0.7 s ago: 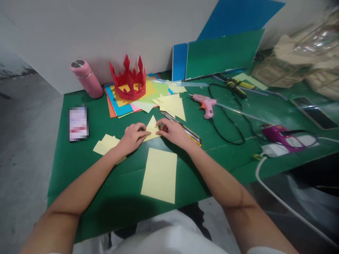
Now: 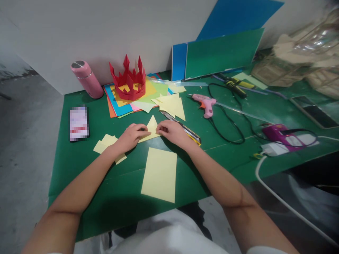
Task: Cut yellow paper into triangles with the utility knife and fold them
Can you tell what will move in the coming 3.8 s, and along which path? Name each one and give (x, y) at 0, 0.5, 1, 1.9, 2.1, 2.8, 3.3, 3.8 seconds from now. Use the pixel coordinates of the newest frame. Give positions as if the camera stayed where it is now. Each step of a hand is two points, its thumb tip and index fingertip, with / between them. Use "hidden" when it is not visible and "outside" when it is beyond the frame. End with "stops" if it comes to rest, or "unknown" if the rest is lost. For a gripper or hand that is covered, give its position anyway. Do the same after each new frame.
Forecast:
yellow utility knife: (184, 129) (184, 129) (184, 129) (184, 129) (184, 129) (181, 127) (180, 125) (176, 126)
left hand: (144, 132)/(152, 135) (143, 133)/(151, 135) (142, 133)/(152, 136) (145, 134)/(151, 137) (144, 135)/(148, 138) (145, 135)/(151, 135) (149, 139)/(152, 127) (150, 139)/(151, 139)
right hand: (157, 132)/(158, 133) (156, 132)/(155, 130) (162, 135)/(156, 138) (151, 142)/(146, 142) (147, 143)/(140, 144) (174, 130)/(167, 135) (177, 128)/(177, 123) (173, 128)/(165, 126)

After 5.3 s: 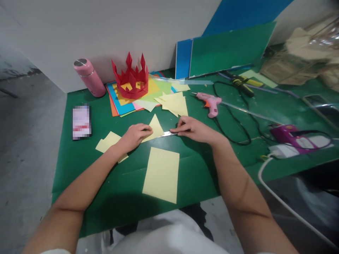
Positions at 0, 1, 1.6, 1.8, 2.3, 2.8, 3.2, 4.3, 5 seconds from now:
folded yellow paper triangle: (156, 129) (156, 129) (155, 128) (155, 128) (155, 128) (154, 128) (155, 130) (151, 122) (181, 103)
yellow utility knife: (177, 131) (171, 136) (170, 136) (168, 137) (168, 137) (164, 140) (169, 127) (184, 126) (184, 126)
left hand: (150, 133)/(154, 135) (149, 133)/(154, 135) (150, 133)/(154, 135) (150, 133)/(154, 135) (146, 134)/(153, 136) (145, 134)/(152, 136) (149, 137)/(153, 134) (141, 122)/(140, 114) (133, 122)/(136, 122)
right hand: (175, 133)/(168, 131) (169, 137)/(161, 135) (166, 138)/(158, 137) (164, 139)/(157, 138) (165, 139)/(157, 138) (161, 140)/(154, 140) (172, 129)/(164, 125) (161, 130)/(159, 122) (180, 113)/(180, 105)

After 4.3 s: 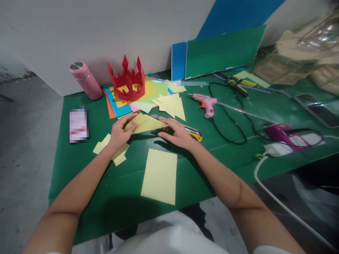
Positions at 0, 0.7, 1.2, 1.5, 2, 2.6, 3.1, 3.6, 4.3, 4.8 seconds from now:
folded yellow paper triangle: (148, 123) (177, 104) stops
yellow paper sheet: (160, 176) (160, 176) (160, 175) (150, 154) (149, 140) (150, 144) (155, 141) (155, 142) (153, 139) (155, 132)
small yellow paper strip: (130, 125) (133, 125) (117, 146) (111, 144) stops
left hand: (138, 124)/(137, 116) (131, 124)/(134, 124) (117, 145)/(114, 146) (140, 137)/(137, 133) (147, 141)/(146, 128) (149, 142)/(154, 142) (151, 148)/(157, 147) (154, 154)/(159, 151) (153, 150)/(156, 148) (145, 135)/(149, 133)
right hand: (159, 132)/(156, 124) (177, 114)/(177, 106) (158, 164)/(147, 147) (153, 146)/(147, 133) (152, 157)/(146, 142) (152, 145)/(147, 129) (154, 145)/(153, 126) (156, 132)/(151, 120) (163, 128)/(161, 114) (168, 139)/(156, 139)

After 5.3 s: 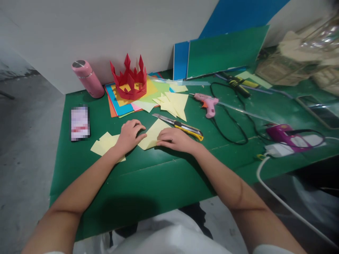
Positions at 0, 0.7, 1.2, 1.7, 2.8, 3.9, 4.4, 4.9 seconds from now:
yellow paper sheet: (155, 135) (153, 135) (153, 134) (153, 138) (162, 143) (162, 140) (162, 139) (161, 138)
left hand: (146, 133)/(145, 130) (148, 136)/(145, 137) (149, 134)/(147, 135) (151, 138)/(149, 137) (148, 131)/(144, 123) (145, 128)/(140, 123) (145, 124)/(143, 123) (144, 125)/(141, 125)
right hand: (156, 143)/(159, 146) (157, 134)/(157, 131) (155, 137)/(151, 120) (155, 136)/(149, 126) (158, 134)/(161, 136) (160, 132)/(160, 133) (161, 130)/(161, 132) (162, 129)/(161, 133)

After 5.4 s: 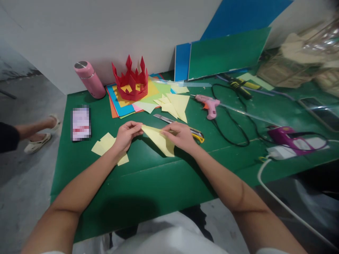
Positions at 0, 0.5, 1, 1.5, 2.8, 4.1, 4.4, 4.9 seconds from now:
yellow paper sheet: (160, 140) (160, 139) (159, 139) (160, 138) (158, 135) (159, 136) (159, 139) (160, 131)
left hand: (143, 124)/(140, 126) (141, 133)/(145, 134) (141, 135)/(146, 137) (142, 137)/(151, 138) (147, 136)/(148, 140) (147, 138)/(149, 136) (144, 139)/(151, 134) (147, 132)/(147, 133)
right hand: (161, 131)/(161, 134) (159, 132)/(158, 131) (159, 131)/(157, 127) (158, 129)/(155, 125) (158, 148)/(157, 145) (161, 142)/(167, 146) (159, 142)/(153, 127) (161, 133)/(169, 107)

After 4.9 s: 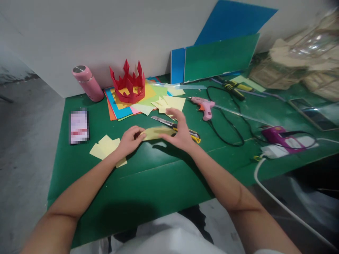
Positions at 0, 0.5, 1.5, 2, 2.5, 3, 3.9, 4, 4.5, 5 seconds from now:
yellow paper sheet: (158, 133) (155, 121) (151, 138) stops
left hand: (145, 134)/(145, 135) (144, 131)/(142, 124) (136, 132)/(143, 136) (143, 135)/(146, 136) (145, 133)/(146, 133) (145, 138)/(147, 136) stops
right hand: (158, 135)/(166, 109) (156, 130)/(157, 135) (165, 136)/(159, 138) (159, 141)/(159, 144) (157, 135)/(158, 137) (154, 134)/(157, 135) (162, 133)/(159, 133) (165, 135)/(161, 138) (164, 140)/(159, 143) (155, 148)/(150, 145)

